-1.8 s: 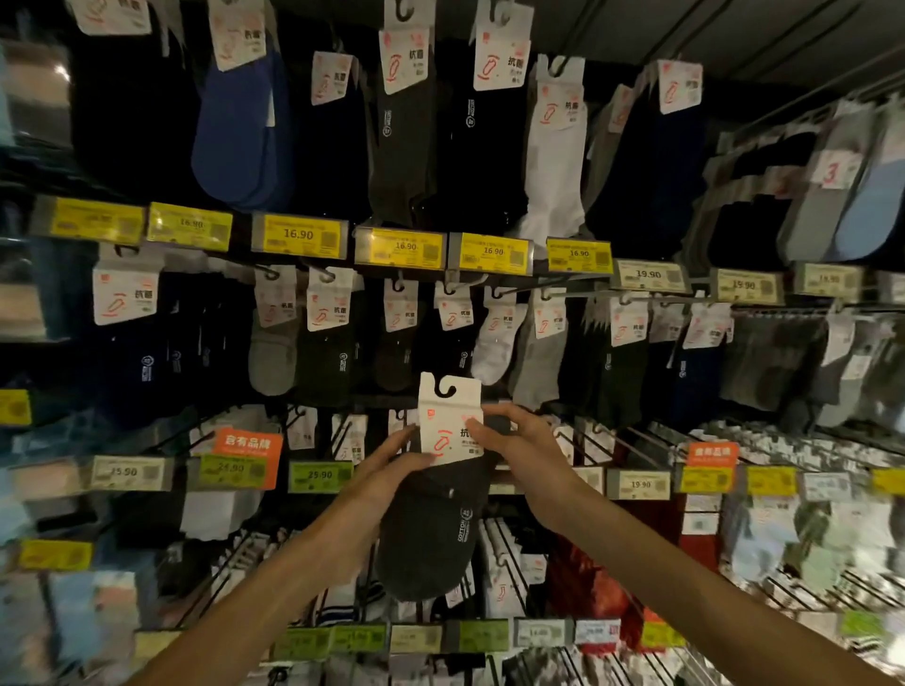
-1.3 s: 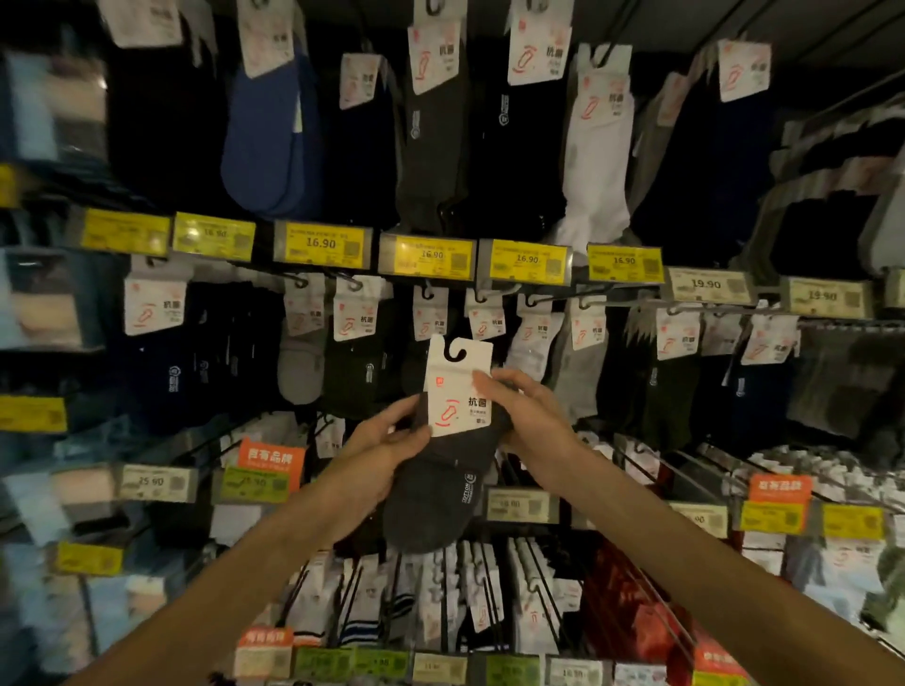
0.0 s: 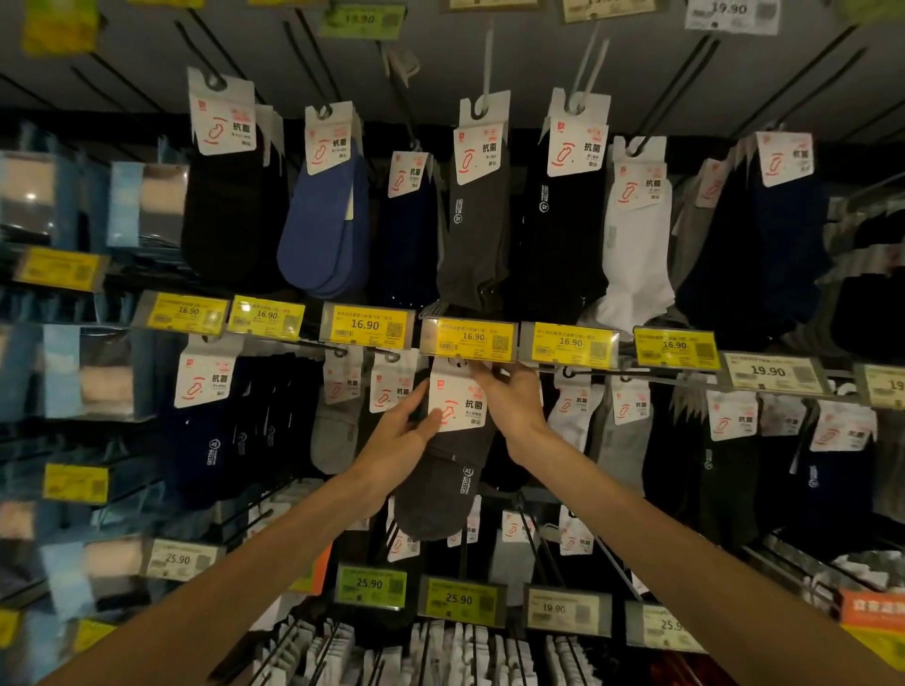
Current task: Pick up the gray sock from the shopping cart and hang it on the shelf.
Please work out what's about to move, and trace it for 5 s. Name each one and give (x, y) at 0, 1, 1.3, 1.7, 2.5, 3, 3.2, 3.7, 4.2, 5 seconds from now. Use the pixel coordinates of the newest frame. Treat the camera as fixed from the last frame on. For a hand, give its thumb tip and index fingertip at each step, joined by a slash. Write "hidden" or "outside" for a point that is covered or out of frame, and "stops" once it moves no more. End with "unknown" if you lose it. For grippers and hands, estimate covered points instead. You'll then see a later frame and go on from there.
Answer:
dark gray socks with white tag: (447, 450) (461, 419) (462, 416) (459, 417) (448, 486) hidden hidden hidden hidden hidden
left hand: (440, 410)/(432, 375) (414, 476)/(422, 443) (432, 465)/(441, 434) (429, 464)/(440, 436) outside outside outside outside outside outside
right hand: (474, 360)/(473, 359) (450, 422)/(455, 384) (462, 416)/(462, 384) (462, 416)/(456, 382) outside outside outside outside outside outside

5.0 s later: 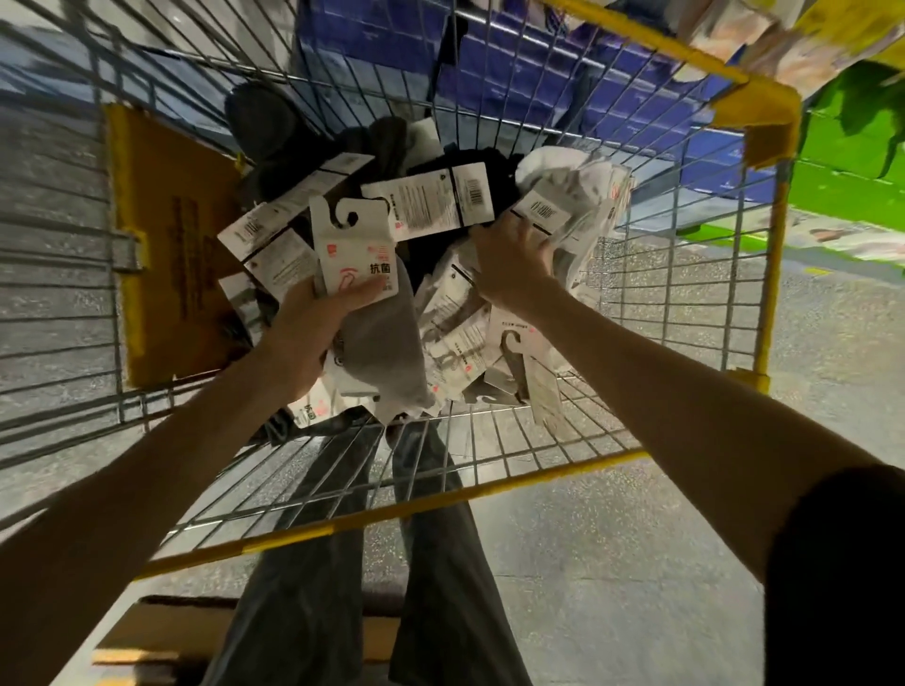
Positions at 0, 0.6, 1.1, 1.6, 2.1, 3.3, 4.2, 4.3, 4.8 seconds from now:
light gray socks with white tag: (372, 314) (206, 222) (215, 270) (261, 290) (228, 195) hidden hidden hidden hidden
light gray socks with white tag: (520, 255) (449, 290) (338, 266) (345, 302) (316, 224) hidden hidden hidden hidden
light gray socks with white tag: hidden hidden (501, 304) (517, 267) (445, 254) hidden hidden hidden hidden
left hand: (387, 287)/(381, 266) (267, 174)/(256, 154) (364, 258)/(343, 203) (370, 274)/(352, 245) (340, 195)/(294, 157) unknown
right hand: (487, 270)/(479, 227) (512, 136)/(493, 187) (379, 145)/(387, 165) (508, 344)/(487, 283) (478, 184)/(484, 212) unknown

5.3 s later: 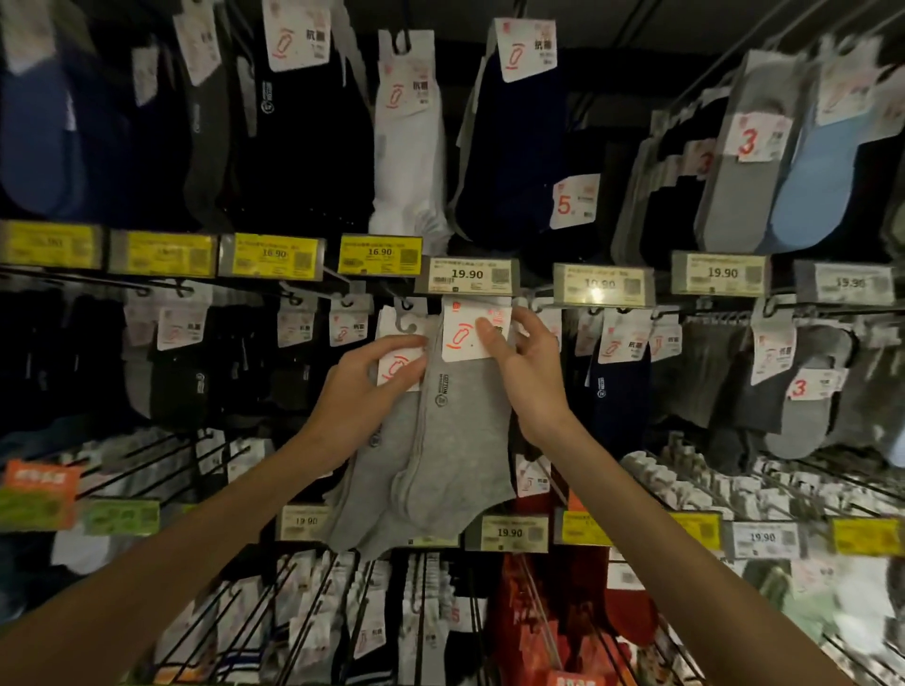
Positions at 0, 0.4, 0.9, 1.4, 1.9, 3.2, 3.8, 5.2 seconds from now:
light gray socks with white tag: (368, 453) (373, 451) (361, 458) (364, 459) (364, 449) (359, 426) (364, 446) (398, 432)
light gray socks with white tag: (387, 446) (395, 437) (383, 444) (388, 444) (389, 435) (389, 414) (399, 437) (457, 426)
light gray socks with white tag: (461, 417) (467, 416) (456, 424) (460, 428) (457, 420) (462, 371) (453, 347) hidden
left hand: (422, 358)/(429, 341) (452, 352)/(452, 331) (435, 363)/(438, 342) (439, 358)/(442, 340) (440, 357)/(437, 342) (406, 359)/(367, 294) (425, 376)/(393, 333) (414, 333)/(408, 317)
right hand: (479, 323)/(487, 308) (479, 313)/(487, 289) (463, 295)/(468, 279) (464, 297)/(464, 283) (472, 300)/(475, 285) (453, 358)/(455, 333) (424, 365)/(424, 361) (476, 321)/(490, 304)

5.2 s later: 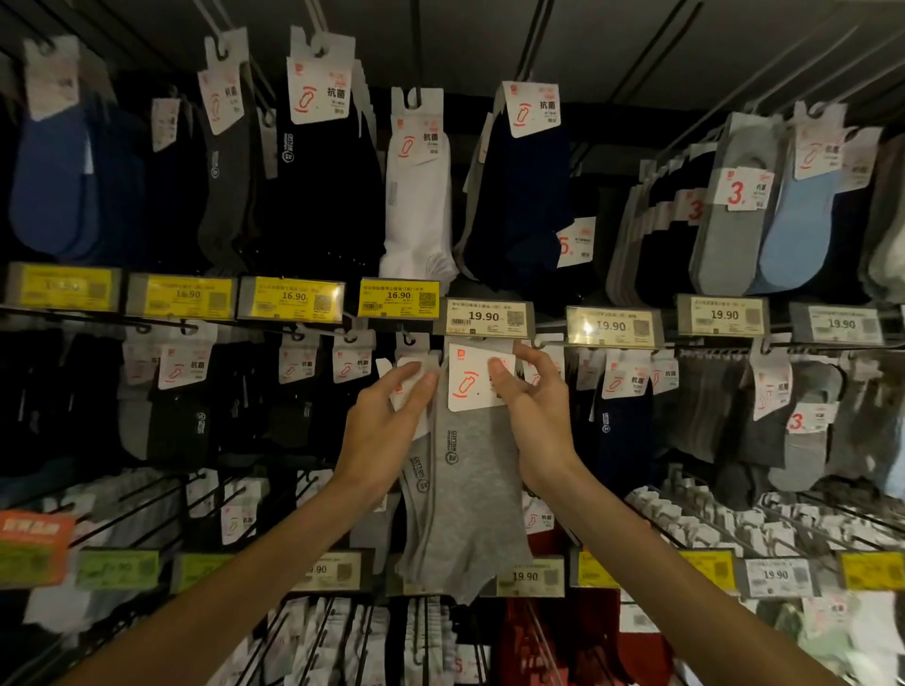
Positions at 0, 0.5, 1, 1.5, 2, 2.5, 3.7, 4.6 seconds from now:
light gray socks with white tag: (414, 474) (390, 455) (400, 512) (394, 507) (370, 501) (378, 507) (400, 514) (480, 461)
light gray socks with white tag: (474, 467) (483, 453) (494, 456) (475, 437) (463, 409) (463, 407) (464, 396) hidden
left hand: (431, 374)/(421, 357) (373, 356)/(392, 351) (448, 378)/(468, 414) (447, 427)/(438, 421) (415, 413)/(407, 400) (413, 416)/(406, 402) (433, 419)/(411, 383) (467, 393)/(478, 377)
right hand: (491, 362)/(504, 345) (495, 357)/(495, 331) (493, 354)/(481, 333) (456, 410)/(465, 354) (444, 411)/(446, 357) (454, 407)/(453, 360) (466, 399)/(438, 414) (490, 373)/(502, 340)

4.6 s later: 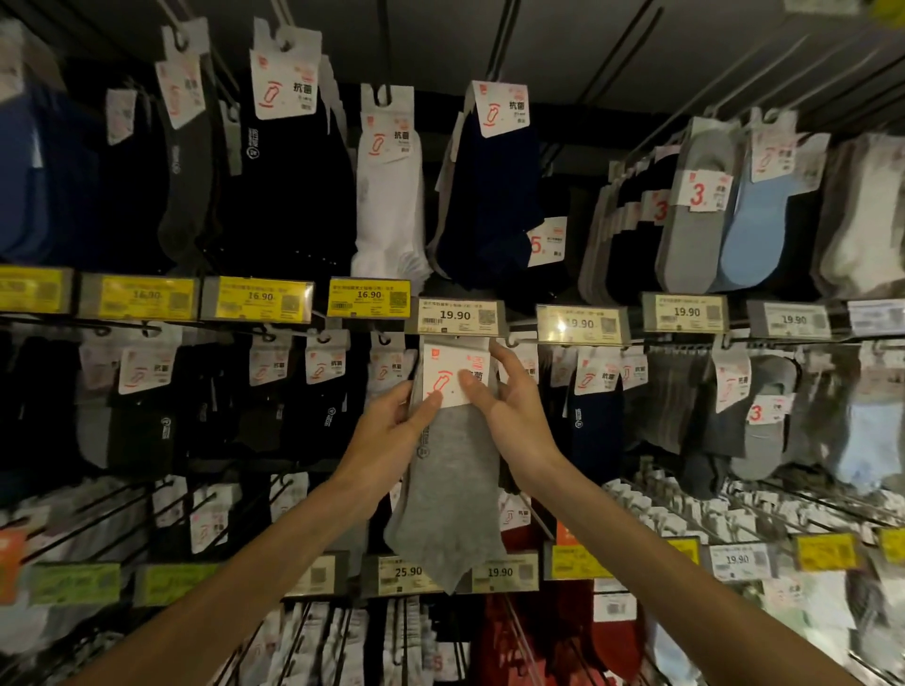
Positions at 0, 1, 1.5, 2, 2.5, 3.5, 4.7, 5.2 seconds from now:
light gray socks with white tag: (452, 460) (455, 453) (463, 452) (450, 457) (445, 409) (434, 404) (356, 460) hidden
left hand: (438, 392)/(450, 376) (442, 388)/(451, 373) (441, 393)/(450, 381) (437, 385)/(444, 374) (397, 427)/(395, 398) (356, 429)/(370, 403) outside outside
right hand: (461, 372)/(473, 340) (452, 330)/(450, 320) (451, 328)/(449, 317) (450, 328)/(445, 324) (423, 415)/(427, 368) (418, 384)/(425, 352) outside outside

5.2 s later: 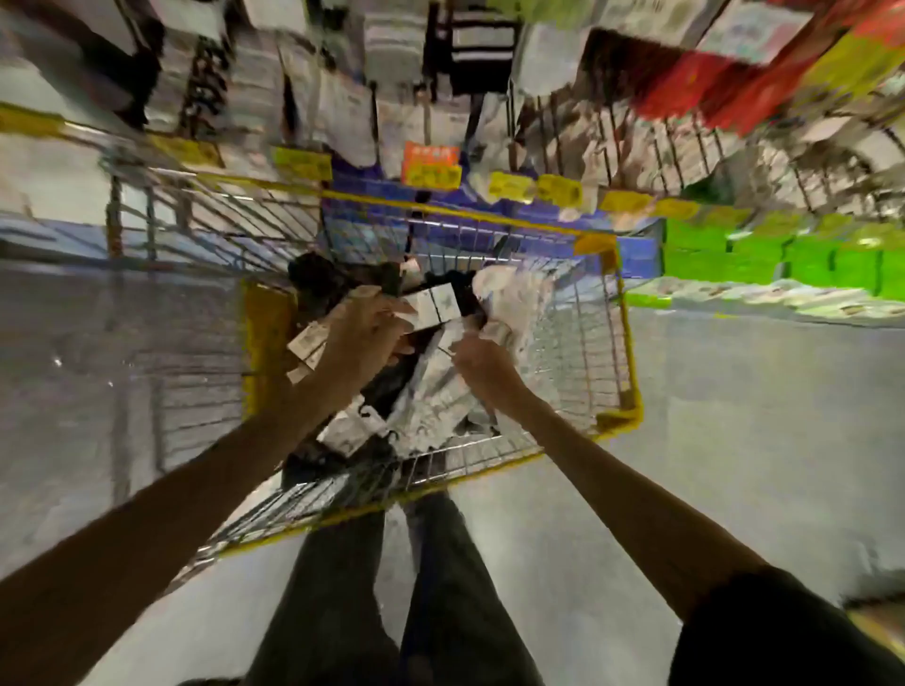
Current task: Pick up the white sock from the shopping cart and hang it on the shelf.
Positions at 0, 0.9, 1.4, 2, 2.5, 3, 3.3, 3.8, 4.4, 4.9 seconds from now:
light gray socks with white tag: hidden (474, 400) (480, 390) (454, 361) (376, 351) (361, 379) (338, 366) (344, 353) (332, 357) (291, 338)
white socks with white tag: hidden (438, 371) (438, 371) (438, 371) (438, 371) (429, 361) (438, 341) (382, 376) (367, 377) (333, 353)
left hand: (396, 322)/(413, 320) (406, 414)/(410, 404) (432, 395)/(436, 365) (452, 375)/(453, 359) (384, 339)/(372, 318) (368, 374)/(344, 350) (342, 367)/(309, 333) (387, 365)/(394, 357) (378, 373)/(374, 368) (346, 349)/(342, 344)
right hand: (464, 368)/(457, 363) (449, 419)/(435, 386) (484, 384)/(471, 368) (466, 308)/(462, 291) (436, 418)/(429, 374) (440, 380)/(421, 355) (457, 334)/(449, 334) (403, 349)/(393, 353) (445, 422)/(410, 386) (431, 368)/(432, 356)

